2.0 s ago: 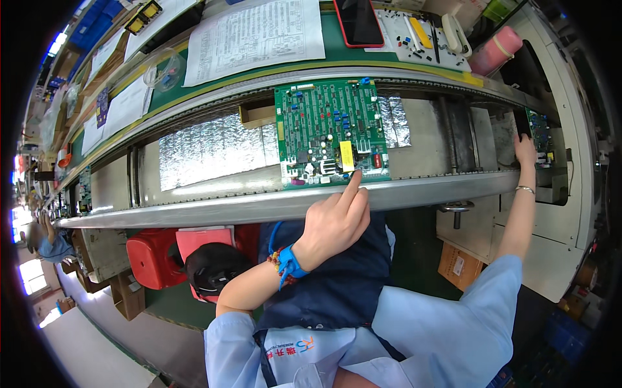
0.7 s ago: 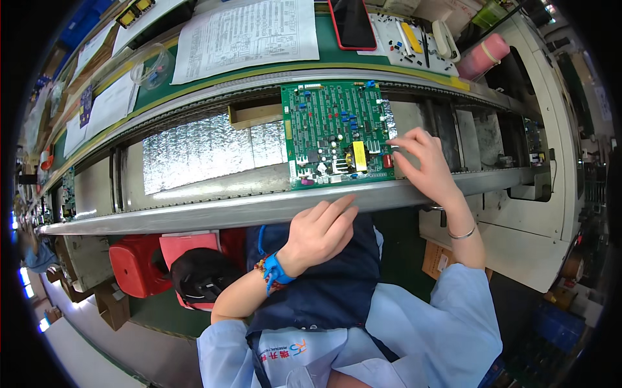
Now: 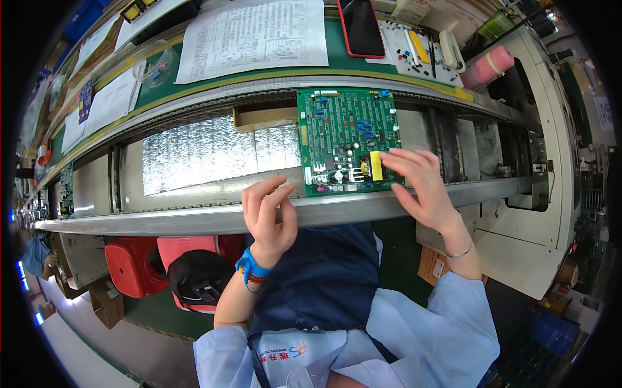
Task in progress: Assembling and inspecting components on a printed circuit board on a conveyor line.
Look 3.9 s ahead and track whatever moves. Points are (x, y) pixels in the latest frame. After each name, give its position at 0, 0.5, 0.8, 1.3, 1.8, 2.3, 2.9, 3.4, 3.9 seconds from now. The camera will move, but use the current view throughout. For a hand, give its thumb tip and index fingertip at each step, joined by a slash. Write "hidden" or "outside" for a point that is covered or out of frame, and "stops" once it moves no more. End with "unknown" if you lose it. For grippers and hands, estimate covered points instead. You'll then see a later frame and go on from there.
green circuit board with yellow transformer: (350, 141) (347, 139) (346, 139) (352, 140) (336, 142) (288, 144) (298, 141) (303, 143) (302, 145)
left hand: (282, 196)/(290, 185) (278, 198)/(286, 187) (276, 198)/(284, 187) (270, 199)/(278, 189) (276, 195)/(282, 176) (273, 184)/(275, 159) (254, 154)/(258, 128) (175, 90)/(180, 70) (175, 100)/(184, 88)
right hand: (395, 184)/(388, 161) (383, 179)/(376, 164) (383, 176)/(378, 163) (421, 155)/(414, 153) (404, 157)/(400, 158) (363, 151)/(359, 153) (340, 150)/(327, 145) (378, 136)/(368, 129) (364, 135)/(355, 125)

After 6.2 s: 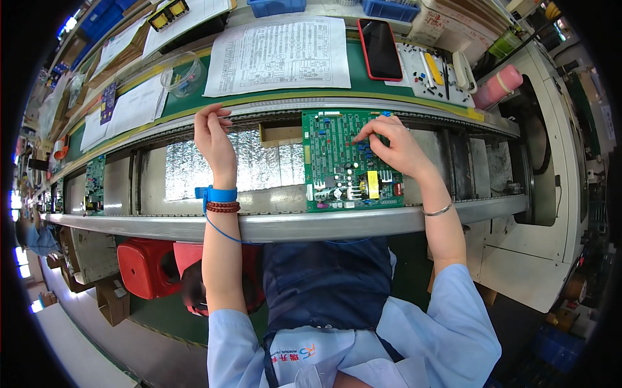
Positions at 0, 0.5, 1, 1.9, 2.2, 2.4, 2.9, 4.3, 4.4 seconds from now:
green circuit board with yellow transformer: (352, 159) (352, 159) (352, 159) (352, 159) (352, 159) (352, 159) (352, 159) (390, 160) (391, 160)
right hand: (371, 139)/(363, 139) (370, 143)/(362, 144) (368, 146)/(353, 143) (373, 143)/(363, 140) (380, 136)/(373, 137) (391, 133)/(387, 140) (398, 126)/(396, 134) (409, 136)/(407, 112) (411, 135)/(409, 112)

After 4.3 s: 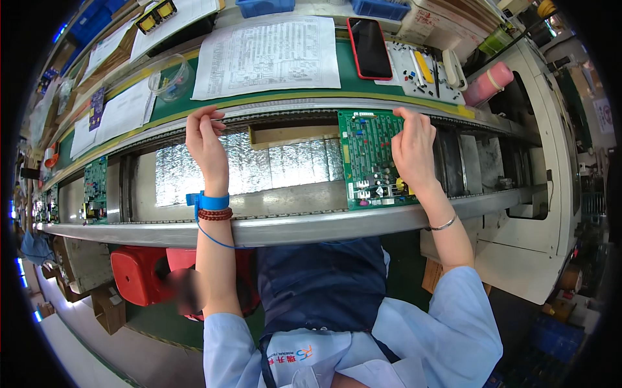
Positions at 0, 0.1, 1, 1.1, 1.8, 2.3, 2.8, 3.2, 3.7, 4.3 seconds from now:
green circuit board with yellow transformer: (381, 158) (382, 158) (408, 156) (417, 158) (479, 160) (495, 162) (501, 163) (503, 163) (511, 163) (523, 162)
green circuit board with yellow transformer: (95, 189) (95, 189) (95, 189) (95, 189) (95, 189) (95, 189) (95, 189) (95, 189) (95, 189) (108, 187)
right hand: (399, 134)/(396, 111) (401, 133)/(398, 111) (332, 195)/(339, 180) (339, 193)/(346, 180) (419, 173)/(427, 165) (446, 169)/(455, 161) (454, 170)/(464, 160) (459, 171)/(468, 166) (477, 170)/(485, 164) (500, 166)/(503, 166)

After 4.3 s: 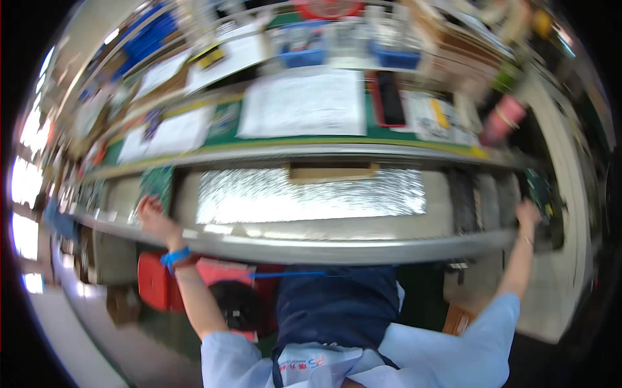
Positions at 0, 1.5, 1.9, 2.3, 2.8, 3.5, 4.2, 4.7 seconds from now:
green circuit board with yellow transformer: (155, 194) (171, 198) (214, 198) (272, 199) (285, 198) (273, 203) (280, 203) (289, 203)
left hand: (143, 206)/(144, 197) (130, 208)/(139, 211) (158, 199)/(177, 210) (213, 195)/(234, 205) (236, 229)/(239, 221) (268, 260)/(268, 251) (276, 257)/(276, 248) (281, 257)/(281, 247)
right hand: (519, 201)/(523, 201) (478, 169)/(480, 159) (423, 165)/(423, 146) (362, 152)/(360, 136) (338, 154)/(341, 152) (290, 217)/(291, 212) (285, 220)/(281, 212) (330, 185)/(329, 181)

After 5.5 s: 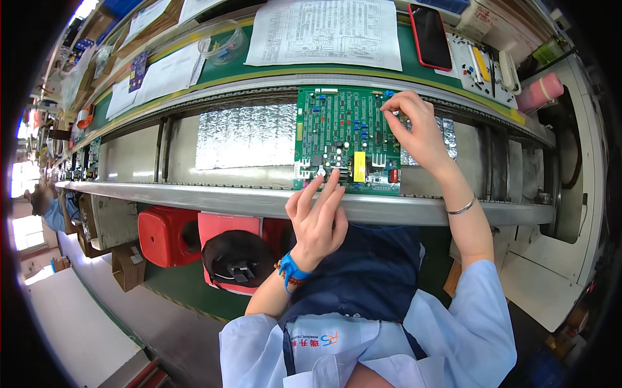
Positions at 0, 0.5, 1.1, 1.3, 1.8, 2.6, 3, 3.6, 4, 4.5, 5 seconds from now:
green circuit board with yellow transformer: (347, 139) (352, 139) (359, 141) (360, 141) (365, 141) (372, 142) (376, 143) (383, 143) (388, 143) stops
left hand: (333, 207)/(340, 191) (339, 207)/(348, 190) (372, 215)/(381, 199) (389, 215)/(394, 193) (401, 202)/(393, 184) (418, 216)/(418, 198) (423, 215)/(425, 198) (386, 215)/(394, 208) (329, 185)/(338, 159) (338, 178)/(348, 154) (335, 131)/(338, 113)
right hand: (387, 116)/(387, 111) (390, 114)/(390, 108) (395, 108)/(395, 102) (397, 106)/(397, 101) (399, 105)/(399, 98) (411, 97)/(411, 90) (424, 140)/(422, 105) (428, 160)/(415, 103) (443, 105)/(441, 83) (452, 117)/(448, 114) (443, 126)/(442, 131)

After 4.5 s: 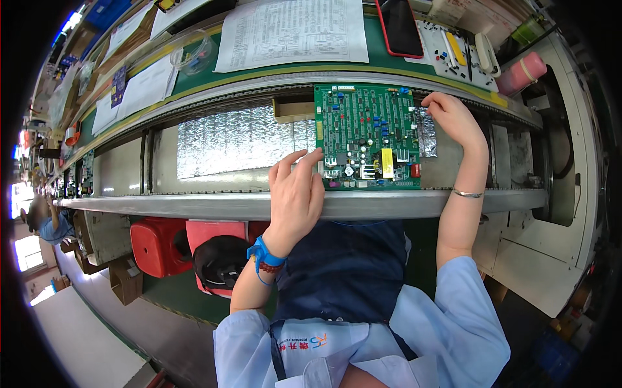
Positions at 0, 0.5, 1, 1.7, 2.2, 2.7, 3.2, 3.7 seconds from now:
green circuit board with yellow transformer: (367, 137) (369, 137) (355, 138) (344, 138) (347, 138) (351, 138) (355, 138) (358, 139)
left hand: (313, 176)/(321, 150) (303, 128)/(304, 110) (284, 68)/(286, 61) (283, 73)/(281, 70) (279, 73)/(275, 71) (273, 72)/(269, 71) (271, 72)/(267, 71) unknown
right hand: (430, 105)/(426, 102) (422, 115)/(421, 120) (411, 117)/(411, 120) (400, 113)/(405, 117) (387, 129)/(383, 132) (402, 98)/(396, 93) (399, 96)/(393, 91) (386, 112)/(381, 108)

